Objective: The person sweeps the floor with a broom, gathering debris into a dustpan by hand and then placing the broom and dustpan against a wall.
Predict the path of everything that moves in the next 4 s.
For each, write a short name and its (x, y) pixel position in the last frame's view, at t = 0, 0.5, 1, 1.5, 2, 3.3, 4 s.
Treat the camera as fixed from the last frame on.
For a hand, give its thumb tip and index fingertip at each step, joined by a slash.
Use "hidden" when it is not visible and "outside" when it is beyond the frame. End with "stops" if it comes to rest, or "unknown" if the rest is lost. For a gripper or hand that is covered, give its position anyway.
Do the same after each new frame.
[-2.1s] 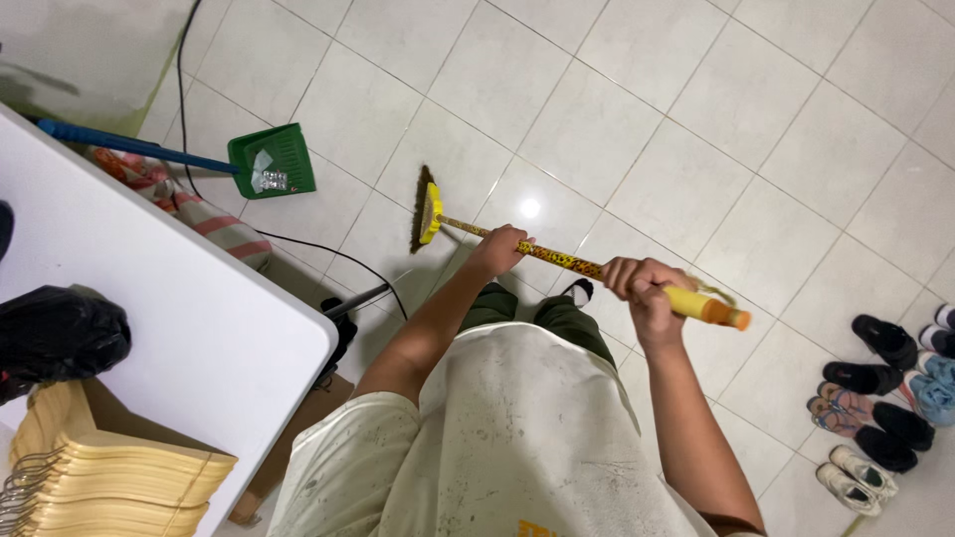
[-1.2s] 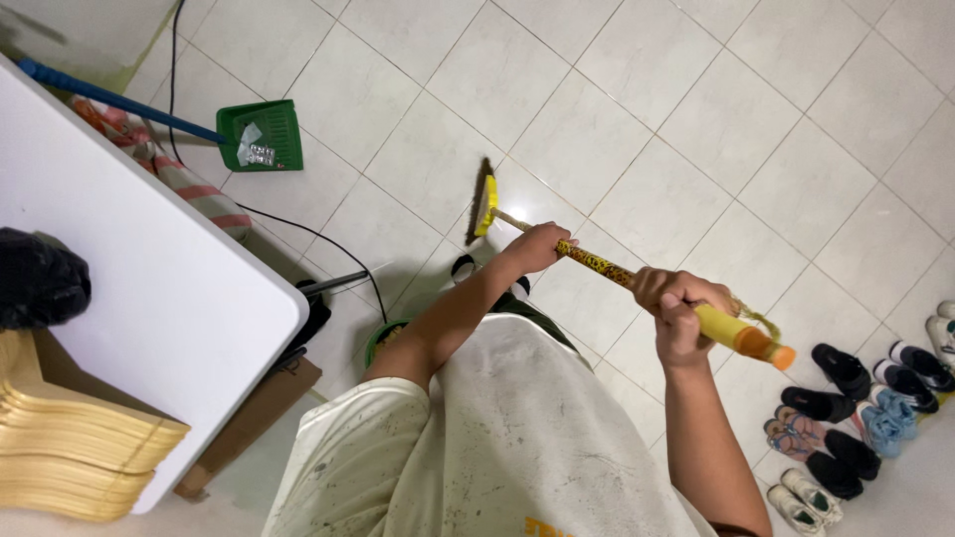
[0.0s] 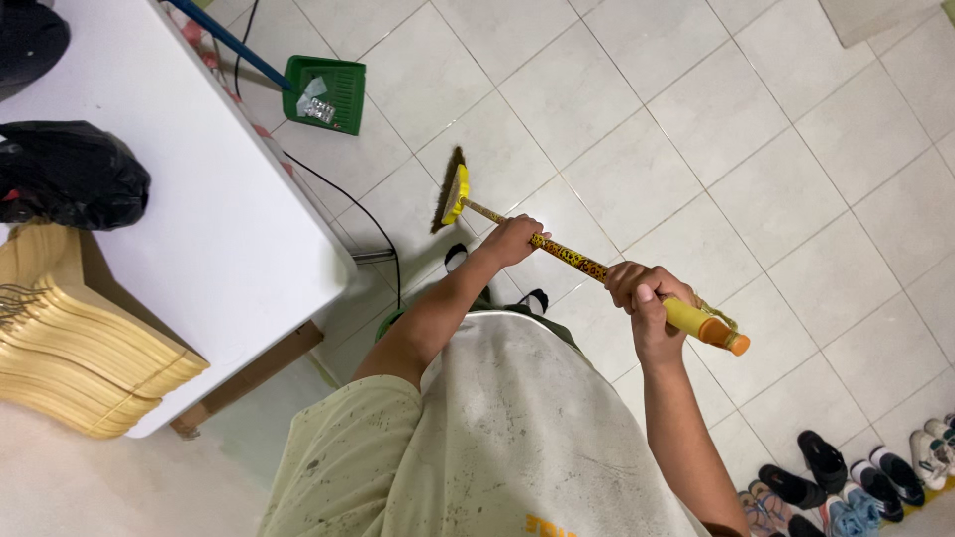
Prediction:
yellow broom with leopard-print handle: (561, 252) (500, 195) (489, 163) (480, 119) (488, 61) outside outside
left hand: (545, 237)/(539, 238) (502, 188)/(492, 197) (471, 170)/(460, 162) (465, 138)/(454, 128) (469, 96)/(456, 87) (293, 52)/(297, 54) outside/(212, 3)
right hand: (643, 284)/(639, 305) (534, 194)/(542, 211) (446, 149)/(450, 152) (445, 116)/(448, 113) (450, 60)/(456, 63) outside outside

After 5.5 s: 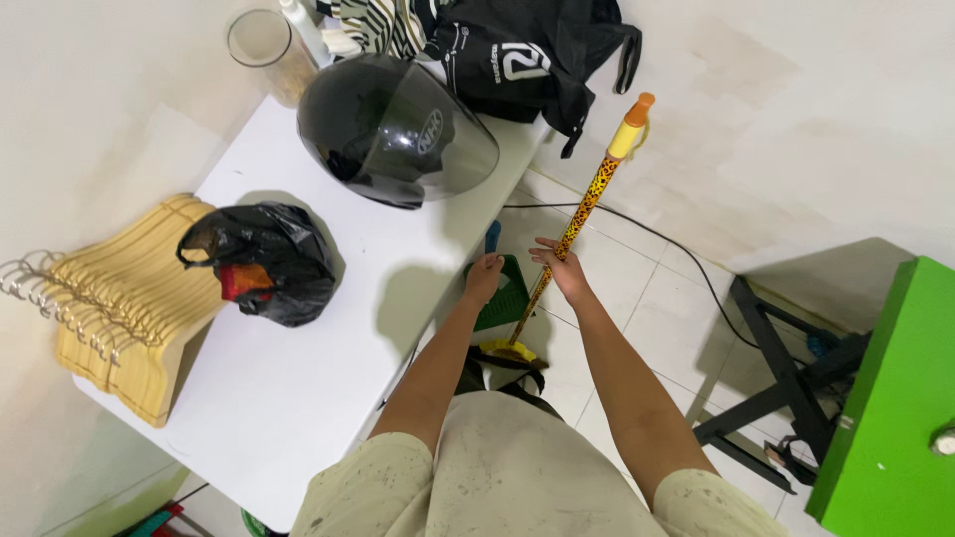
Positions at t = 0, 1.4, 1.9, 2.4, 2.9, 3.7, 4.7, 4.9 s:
yellow broom with leopard-print handle: (569, 239) (536, 229) (542, 249) (559, 290) (608, 362) (625, 503) outside outside
green dustpan with blue handle: (506, 291) (506, 294) (510, 289) (514, 314) (536, 327) (564, 391) (554, 480) (556, 492)
left hand: (504, 254)/(497, 250) (516, 255)/(497, 229) (514, 274)/(511, 258) (519, 275)/(514, 264) (546, 309)/(542, 294) (574, 422)/(583, 413) outside outside
right hand: (544, 251)/(537, 240) (519, 246)/(513, 233) (524, 262)/(521, 255) (538, 291)/(536, 306) (579, 347)/(568, 358) (599, 476)/(588, 484) outside outside

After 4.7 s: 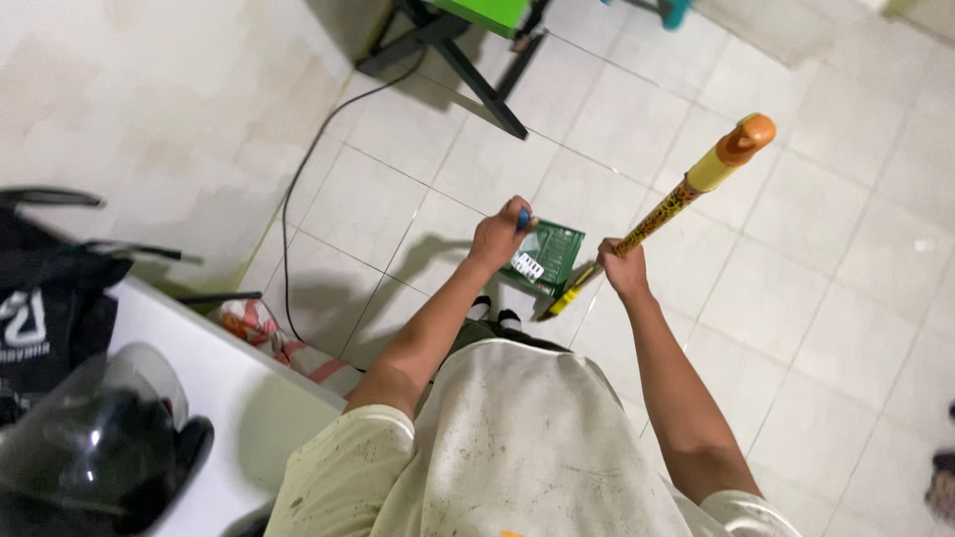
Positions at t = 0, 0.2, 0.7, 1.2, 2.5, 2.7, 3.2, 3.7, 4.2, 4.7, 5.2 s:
yellow broom with leopard-print handle: (633, 239) (650, 255) (665, 278) (697, 302) (828, 399) (835, 397) (856, 378) (874, 357) (919, 356) (947, 391) (947, 395)
green dustpan with blue handle: (542, 254) (555, 245) (578, 253) (626, 268) (793, 321) (810, 316) (852, 273) (888, 226) (949, 216) outside outside
left hand: (536, 220)/(523, 212) (552, 218)/(540, 208) (586, 228)/(579, 215) (632, 243)/(627, 230) (788, 303)/(786, 291) (810, 298)/(809, 289) (859, 256)/(861, 247) (877, 219)/(881, 208) (936, 209)/(945, 200) outside outside
right hand: (604, 250)/(604, 263) (619, 258)/(618, 271) (632, 274)/(625, 284) (663, 294)/(658, 306) (796, 374)/(785, 384) (804, 371)/(793, 381) (835, 349)/(818, 351) (865, 319)/(836, 324) (915, 329)/(893, 322) (935, 357)/(920, 350) (943, 364)/(927, 355)

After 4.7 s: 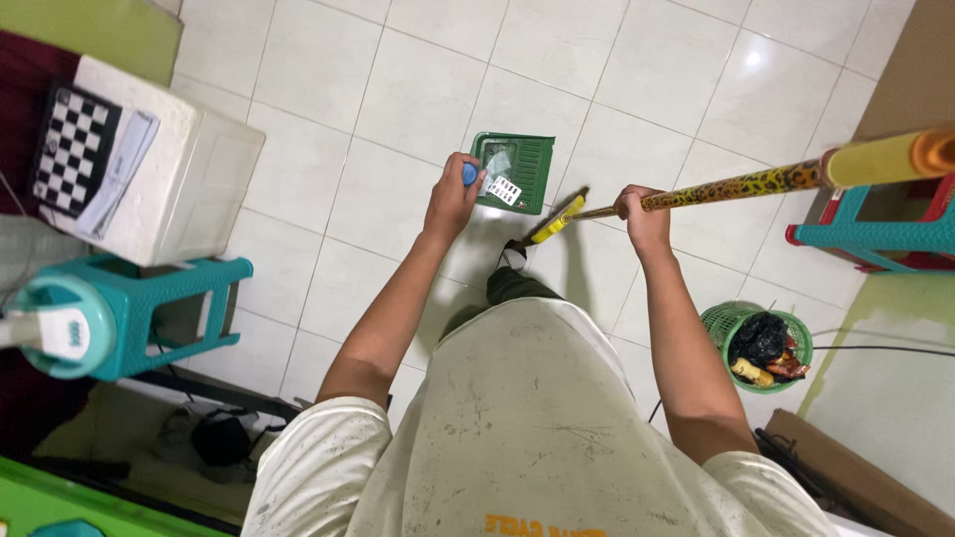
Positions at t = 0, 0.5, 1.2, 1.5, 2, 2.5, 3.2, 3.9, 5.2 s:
yellow broom with leopard-print handle: (668, 200) (670, 186) (617, 157) (601, 152) (619, 170) (643, 176) (649, 138) (619, 121) (591, 166)
green dustpan with blue handle: (510, 170) (514, 124) (480, 71) (478, 59) (478, 56) (493, 73) (493, 50) (494, 50) (487, 66)
left hand: (484, 172)/(473, 162) (489, 124)/(481, 112) (456, 77)/(455, 59) (453, 66)/(453, 45) (460, 66)/(460, 42) (473, 66)/(477, 42) (469, 63)/(473, 44) (456, 53)/(462, 30) (448, 68)/(449, 54)
right hand: (628, 199)/(621, 214) (632, 178)/(623, 194) (586, 145)/(576, 155) (571, 135)/(573, 132) (592, 136)/(595, 154) (608, 144)/(609, 153) (617, 102)/(620, 104) (599, 72)/(607, 63) (583, 114)/(582, 115)

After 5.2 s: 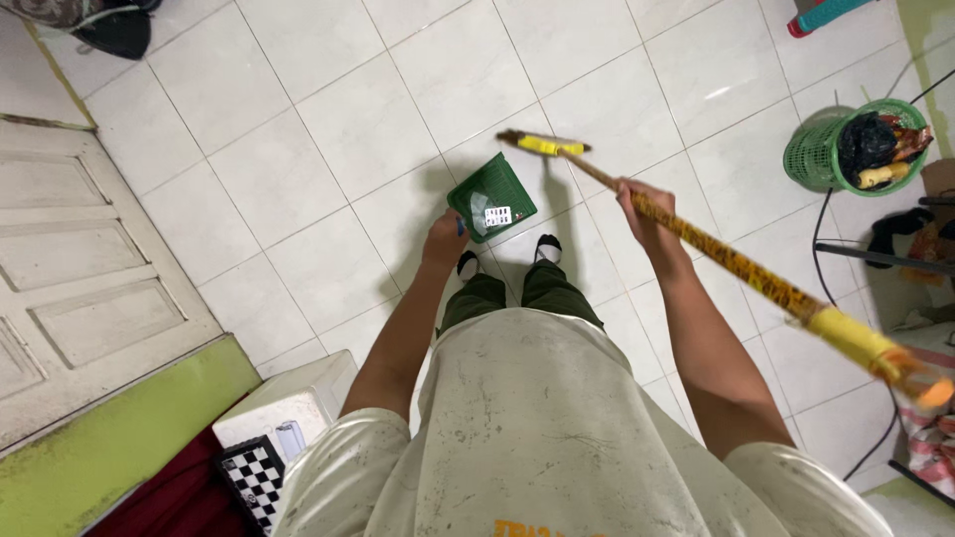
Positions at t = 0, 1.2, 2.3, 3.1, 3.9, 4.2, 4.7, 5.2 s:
yellow broom with leopard-print handle: (666, 218) (680, 240) (646, 276) (659, 215) (649, 224) (638, 245) (643, 257) (578, 223)
green dustpan with blue handle: (491, 198) (487, 197) (474, 198) (479, 220) (466, 233) (461, 235) (453, 246) (451, 251)
left hand: (466, 228)/(458, 218) (471, 242)/(467, 226) (471, 237)/(467, 222) (470, 258)/(457, 240) (457, 272)/(450, 262) (455, 272)/(449, 260) (440, 283)/(433, 273) (443, 280)/(436, 268)
right hand: (620, 187)/(616, 185) (637, 208)/(629, 206) (608, 243)/(596, 239) (624, 174)/(613, 170) (604, 195)/(599, 190) (591, 223)/(579, 222) (625, 240)/(605, 239) (545, 199)/(543, 212)

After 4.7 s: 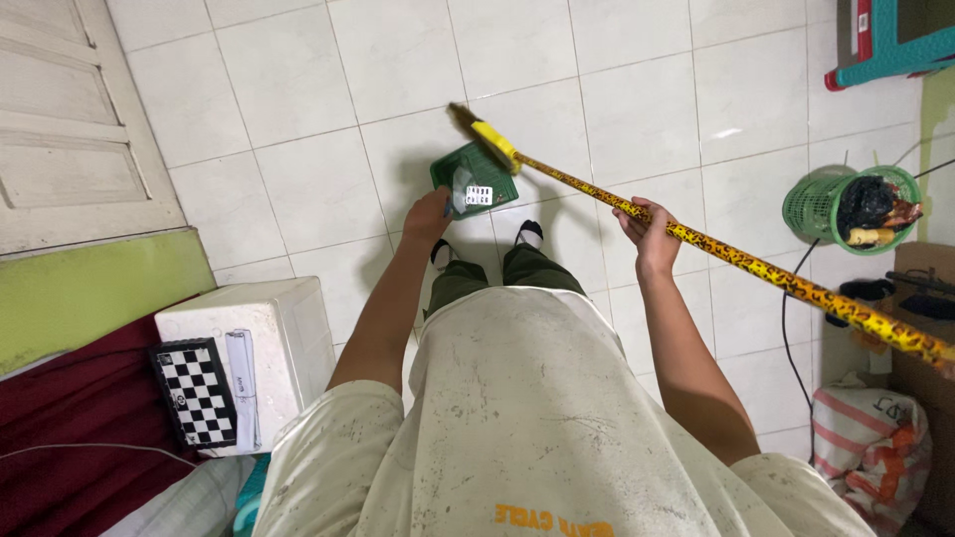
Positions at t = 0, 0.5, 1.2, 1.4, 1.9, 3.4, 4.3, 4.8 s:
yellow broom with leopard-print handle: (668, 228) (612, 180) (548, 173) (541, 157) (509, 158) (557, 182) (592, 268) (606, 256)
green dustpan with blue handle: (473, 179) (471, 183) (466, 185) (460, 189) (438, 202) (429, 207) (449, 209) (436, 207)
left hand: (450, 214)/(446, 201) (454, 211)/(450, 197) (443, 206)/(447, 190) (439, 211)/(440, 197) (423, 229)/(419, 213) (410, 232)/(408, 217) (425, 232)/(420, 221) (416, 221)/(412, 207)
right hand: (656, 207)/(635, 203) (588, 147)/(580, 162) (534, 158)/(533, 170) (538, 139)/(532, 150) (483, 151)/(491, 150) (524, 174)/(523, 166) (568, 256)/(563, 255) (577, 235)/(574, 229)

